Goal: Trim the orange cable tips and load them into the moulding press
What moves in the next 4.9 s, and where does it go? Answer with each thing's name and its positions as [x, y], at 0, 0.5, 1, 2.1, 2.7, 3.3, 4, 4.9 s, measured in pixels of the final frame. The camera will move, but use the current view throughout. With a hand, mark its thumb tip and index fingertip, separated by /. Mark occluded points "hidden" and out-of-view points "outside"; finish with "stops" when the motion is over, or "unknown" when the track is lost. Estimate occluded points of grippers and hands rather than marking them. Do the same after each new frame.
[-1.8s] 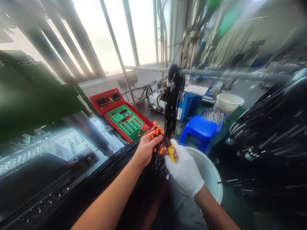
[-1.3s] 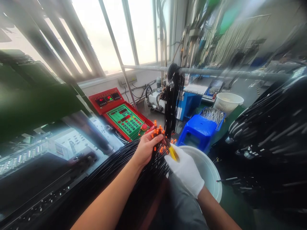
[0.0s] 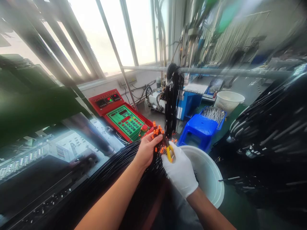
yellow-handled cutters: [169, 151] [175, 157] [200, 171] [184, 191] stops
bundle of black cables with orange tips: [141, 176] [144, 176] [145, 175] [153, 167] [157, 165] [155, 167] [156, 166] [147, 175]
left hand: [163, 136]/[164, 134] [167, 138]/[166, 134] [167, 137]/[166, 136] [151, 128]/[152, 128] [160, 134]/[159, 132] [164, 138]/[162, 135] [164, 139]/[162, 135] [190, 167]/[186, 150]
right hand: [166, 155]/[170, 142] [170, 160]/[172, 144] [196, 168]/[194, 165] [186, 196]/[185, 185] [185, 195]/[184, 186] [185, 197]/[185, 185] [185, 195]/[185, 184] [185, 195]/[183, 183]

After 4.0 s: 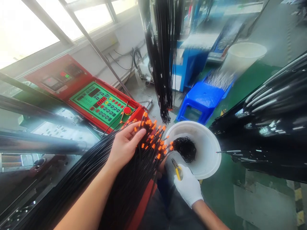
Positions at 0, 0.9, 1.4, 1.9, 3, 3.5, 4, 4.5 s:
yellow-handled cutters: [177, 171] [178, 173] [179, 173] [176, 178] [175, 174] [160, 156] [159, 156] [159, 159]
bundle of black cables with orange tips: [130, 179] [119, 189] [127, 201] outside [127, 198] [121, 200] [119, 198] [116, 203]
left hand: [144, 132]/[144, 124] [181, 170]/[177, 145] [138, 157]/[135, 140] outside [148, 148]/[152, 142] [144, 152]/[145, 145] stops
right hand: [179, 176]/[179, 165] [178, 176]/[177, 164] [179, 175]/[180, 165] [177, 184]/[177, 172] [170, 183]/[169, 158] [160, 167]/[160, 147] [159, 168]/[160, 148] [156, 170]/[150, 161]

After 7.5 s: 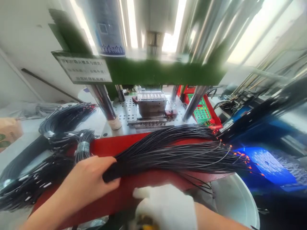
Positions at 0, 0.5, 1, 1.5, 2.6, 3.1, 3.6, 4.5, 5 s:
yellow-handled cutters: [146, 226] [177, 132] [190, 135] [193, 148] hidden [187, 64] [187, 61] [186, 56] [186, 56]
bundle of black cables with orange tips: [153, 161] [154, 118] [151, 144] [157, 153] [118, 184] stops
blue spray can: [106, 26] [106, 26] [106, 26] [106, 26] [106, 26] [106, 26] [143, 74] [185, 128] [181, 136]
metal mould insert bar: [150, 127] [150, 127] [150, 127] [150, 127] [150, 127] [150, 127] [150, 129] [129, 132] [148, 123]
left hand: [114, 176]/[113, 169] [139, 123]/[129, 128] [117, 158]/[113, 151] [143, 141]/[142, 143] unknown
right hand: [151, 225]/[143, 214] [182, 137]/[177, 131] [195, 140]/[192, 137] [199, 153]/[191, 145] [198, 11]/[211, 26] [186, 39]/[192, 41] unknown

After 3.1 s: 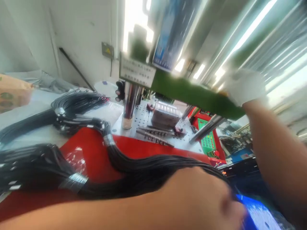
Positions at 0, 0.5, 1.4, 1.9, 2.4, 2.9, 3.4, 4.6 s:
blue spray can: [173, 33] [186, 89] [202, 152] [190, 159] [182, 162] [178, 164] [183, 170] [180, 167]
metal mould insert bar: [157, 141] [159, 140] [148, 136] [160, 133] [158, 135] [157, 137] [158, 135] [157, 135]
left hand: [245, 219]/[233, 228] [146, 136]/[147, 134] [182, 150]/[179, 146] [145, 129]/[142, 128] [147, 130]/[145, 133] [147, 137]/[142, 134] [143, 140]/[142, 139] [143, 132]/[141, 131]

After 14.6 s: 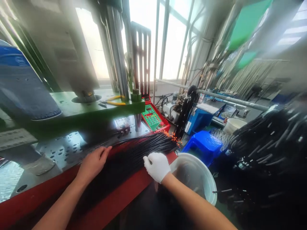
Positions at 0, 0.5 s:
bundle of black cables with orange tips: [122, 163] [111, 162]
right hand: [147, 158]/[150, 164] [113, 166]/[111, 162]

